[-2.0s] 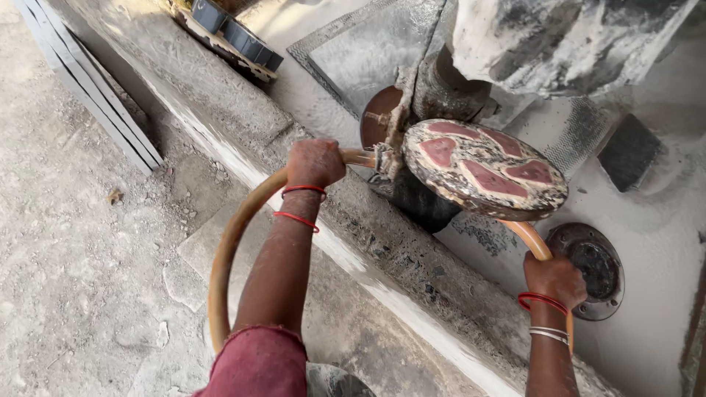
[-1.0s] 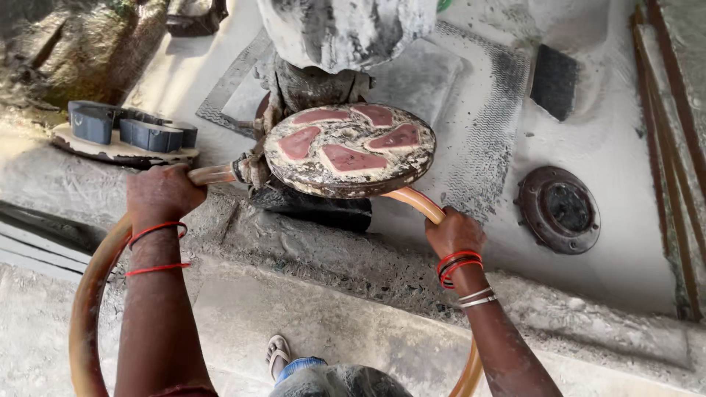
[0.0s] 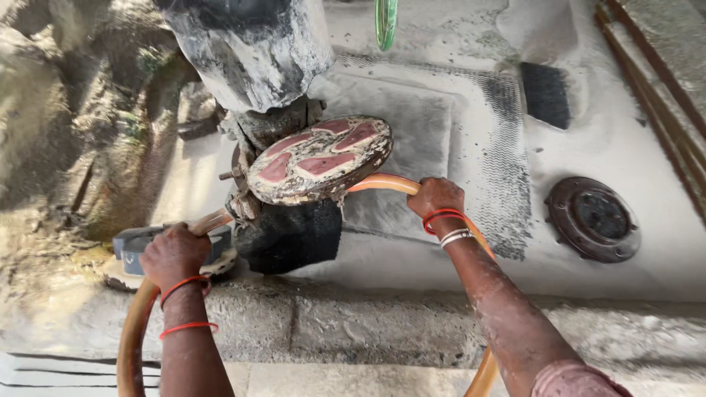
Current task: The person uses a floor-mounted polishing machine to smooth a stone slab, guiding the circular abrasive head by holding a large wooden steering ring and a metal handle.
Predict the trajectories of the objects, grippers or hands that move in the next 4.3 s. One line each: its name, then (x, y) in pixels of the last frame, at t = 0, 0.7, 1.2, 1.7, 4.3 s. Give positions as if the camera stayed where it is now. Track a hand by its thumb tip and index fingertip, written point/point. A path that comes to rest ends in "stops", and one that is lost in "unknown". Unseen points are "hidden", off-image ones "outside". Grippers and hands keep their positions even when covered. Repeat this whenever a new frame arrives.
stone polishing machine with ring handle: (292, 160) (353, 123) (405, 104) (443, 72) (374, 65)
left hand: (194, 234)/(185, 235) (287, 210)/(282, 210) (362, 179)/(356, 179) (414, 135)/(409, 137) unknown
right hand: (412, 193)/(419, 193) (458, 133)/(460, 131) (553, 149)/(566, 147) (616, 145)/(638, 143) (525, 193)/(539, 193)

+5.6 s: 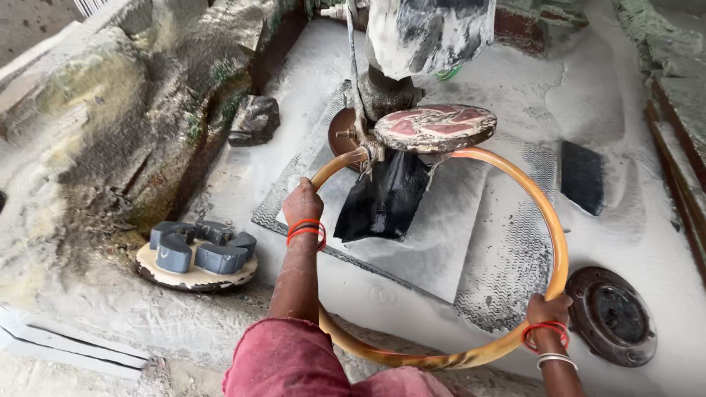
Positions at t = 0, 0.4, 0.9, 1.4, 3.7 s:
left hand: (309, 188)/(307, 185) (290, 192)/(289, 190) (297, 195)/(295, 192) (410, 186)/(398, 145) (365, 209)/(368, 217)
right hand: (539, 295)/(556, 300) (521, 301)/(539, 307) (528, 301)/(544, 309) (541, 299)/(556, 304) unknown

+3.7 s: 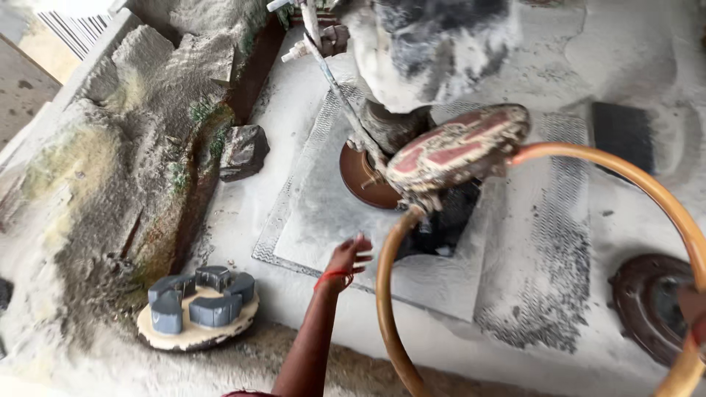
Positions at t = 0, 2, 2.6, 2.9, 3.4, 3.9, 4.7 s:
stone polishing machine with ring handle: hidden (486, 127) (453, 140) (453, 141) (452, 133) (450, 134) (452, 124)
left hand: (363, 238)/(370, 243) (450, 199)/(445, 194) (394, 217)/(392, 217) (389, 227)/(389, 227) (385, 217)/(384, 217) (377, 213)/(377, 213) (391, 204)/(389, 203)

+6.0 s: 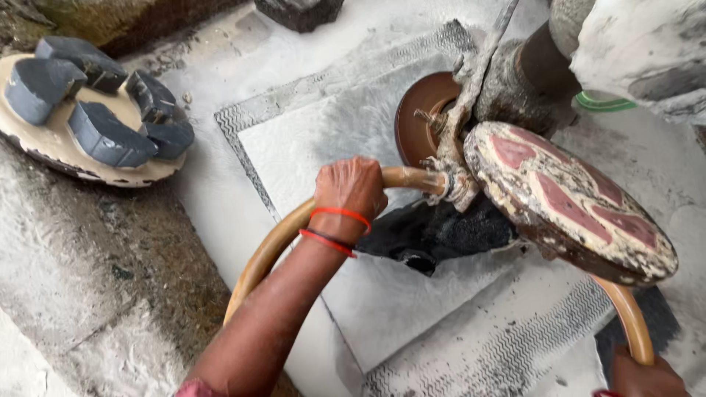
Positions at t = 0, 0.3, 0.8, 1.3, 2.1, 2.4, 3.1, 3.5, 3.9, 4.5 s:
stone polishing machine with ring handle: (518, 182) (520, 178) (541, 180) (526, 178) (515, 172) (529, 168) (537, 156) (505, 148) (459, 136) (472, 134)
left hand: (365, 187)/(364, 188) (378, 198)/(373, 193) (402, 193)/(399, 189) (372, 175)/(371, 173) (357, 177)/(356, 173) (378, 168)/(375, 166) (391, 155)/(390, 151) (350, 140)/(346, 133) (298, 113)/(294, 109) (296, 126)/(271, 119)
right hand: (621, 343)/(640, 362) (623, 339)/(645, 357) (638, 323)/(651, 337) (628, 338)/(651, 354) (617, 347)/(635, 361) (624, 335)/(639, 347) (637, 323)/(651, 340) (606, 334)/(622, 347) (555, 327)/(566, 337) (574, 325)/(587, 331)

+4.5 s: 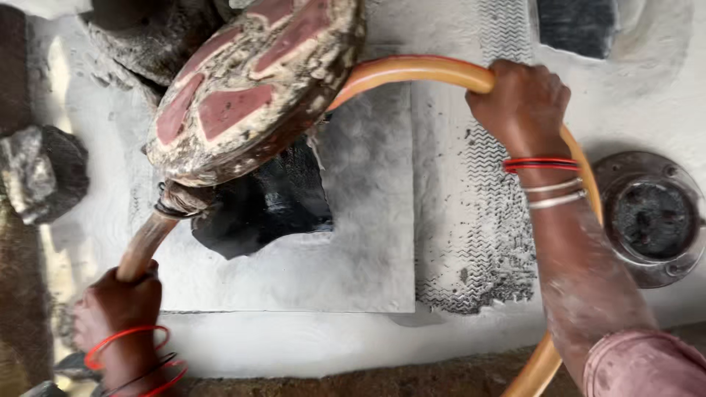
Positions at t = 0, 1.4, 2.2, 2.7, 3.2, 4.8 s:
stone polishing machine with ring handle: (226, 105) (226, 76) (246, 53) (260, 62) (289, 104) (315, 85)
left hand: (160, 259)/(147, 275) (197, 262)/(162, 292) (227, 243)/(191, 274) (230, 247)/(199, 271) (195, 281)/(170, 304) (193, 298)/(166, 327)

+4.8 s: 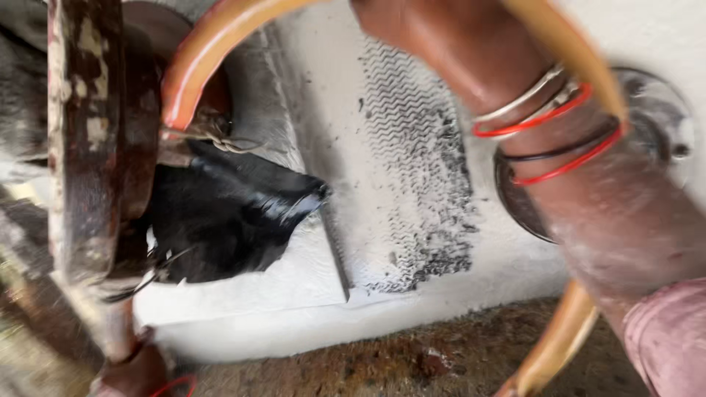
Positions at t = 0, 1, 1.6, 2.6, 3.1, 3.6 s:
stone polishing machine with ring handle: (116, 138) (107, 117) (160, 125) (179, 206) (174, 197) (182, 182)
left hand: (149, 325)/(137, 351) (166, 308)/(153, 338) (180, 301)/(172, 332) (161, 372)/(146, 393) (173, 358)/(161, 388) (194, 345)/(183, 374)
right hand: (352, 10)/(360, 13) (168, 333)/(166, 342) (178, 317)/(177, 332) unknown

